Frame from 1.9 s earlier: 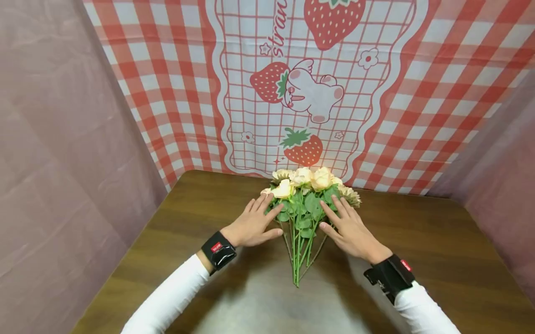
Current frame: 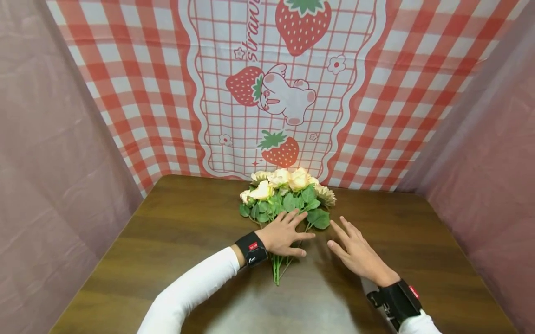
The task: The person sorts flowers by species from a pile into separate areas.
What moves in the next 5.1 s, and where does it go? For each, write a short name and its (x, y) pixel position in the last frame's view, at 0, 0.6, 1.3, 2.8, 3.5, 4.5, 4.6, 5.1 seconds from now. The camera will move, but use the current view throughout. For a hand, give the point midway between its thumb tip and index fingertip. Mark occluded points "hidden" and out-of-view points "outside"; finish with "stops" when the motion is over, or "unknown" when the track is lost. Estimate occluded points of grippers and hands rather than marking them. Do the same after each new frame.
bunch of cream flowers: (285, 204) (283, 204) (279, 204) (265, 206) (256, 205) (241, 206) (240, 206) (231, 207)
left hand: (314, 242) (310, 239) (306, 237) (292, 237) (283, 237) (268, 237) (267, 237) (258, 237)

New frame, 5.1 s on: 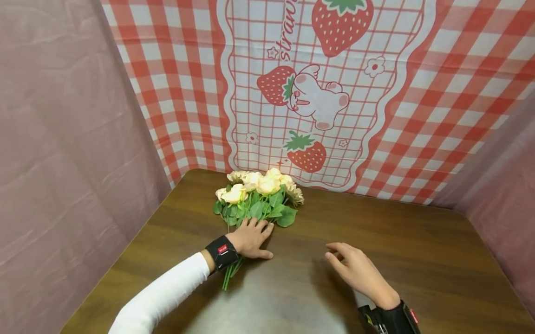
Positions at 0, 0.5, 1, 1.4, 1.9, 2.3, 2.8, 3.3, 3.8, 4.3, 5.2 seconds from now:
bunch of cream flowers: (253, 206) (247, 205) (239, 207) (233, 208) (222, 206) (217, 205) (217, 203) (213, 201) stops
left hand: (278, 238) (273, 237) (265, 238) (259, 240) (246, 237) (241, 234) (241, 232) (238, 223) (233, 231) (236, 237) (228, 237)
right hand: (327, 249) (310, 242) (289, 244) (289, 246) (294, 246) (295, 246) (302, 242) (316, 235) (330, 230) (334, 230) (339, 228)

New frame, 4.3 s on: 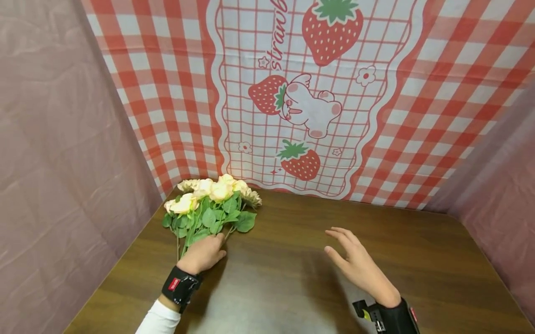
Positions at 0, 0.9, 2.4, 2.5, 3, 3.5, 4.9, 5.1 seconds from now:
beige sunflower with stem: (244, 217) (244, 217) (253, 181) (258, 182) (284, 196) (307, 210) (326, 210) (348, 202)
left hand: (229, 249) (221, 248) (242, 228) (247, 230) (271, 248) (289, 264) (295, 278) (295, 279)
right hand: (329, 239) (335, 238) (324, 240) (321, 241) (305, 247) (298, 254) (314, 253) (330, 245)

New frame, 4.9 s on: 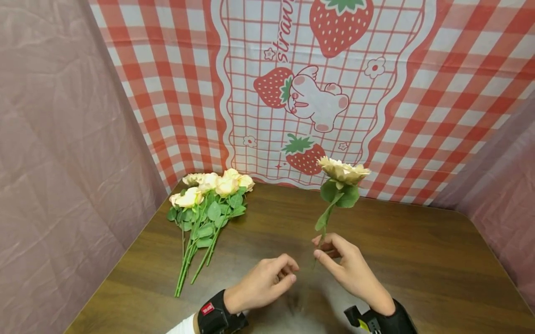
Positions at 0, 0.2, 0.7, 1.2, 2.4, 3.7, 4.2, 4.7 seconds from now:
beige sunflower with stem: (333, 206) (355, 198) (410, 193) (425, 192) (410, 232) (404, 239) stops
left hand: (301, 273) (301, 274) (303, 274) (297, 269) (295, 276) (296, 282) (294, 284) (280, 277)
right hand: (320, 248) (336, 241) (375, 226) (401, 225) (410, 255) (409, 263) (409, 265) (413, 255)

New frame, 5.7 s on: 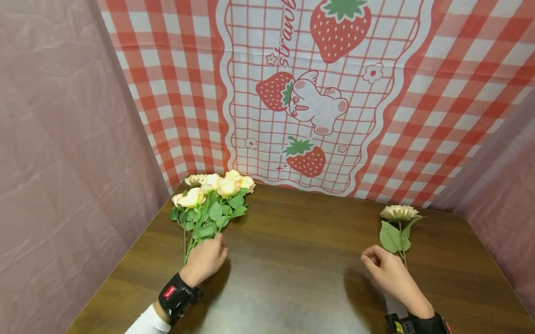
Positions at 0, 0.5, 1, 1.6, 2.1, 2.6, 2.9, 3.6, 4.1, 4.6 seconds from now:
cream rose with leafy stem: (217, 214) (217, 214) (217, 213) (218, 210) (220, 204) (229, 200) (237, 198) (259, 196) (277, 201) (290, 208)
left hand: (229, 247) (216, 244) (214, 244) (214, 242) (219, 237) (227, 233) (236, 234) (257, 239) (276, 248) (292, 257)
right hand: (364, 256) (359, 260) (356, 262) (355, 264) (353, 265) (351, 265) (348, 266) (324, 264) (300, 268) (291, 271)

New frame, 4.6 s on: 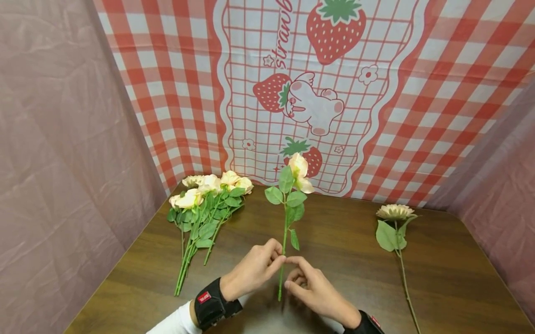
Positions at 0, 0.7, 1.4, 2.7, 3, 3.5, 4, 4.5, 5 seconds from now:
cream rose with leafy stem: (288, 208) (293, 213) (301, 214) (317, 218) (314, 221) (305, 230) stops
left hand: (289, 256) (292, 262) (297, 265) (276, 259) (275, 259) (274, 260) (273, 260) (269, 259) (245, 245)
right hand: (289, 271) (288, 275) (291, 278) (314, 267) (313, 268) (312, 272) (313, 268) (313, 272) (307, 274)

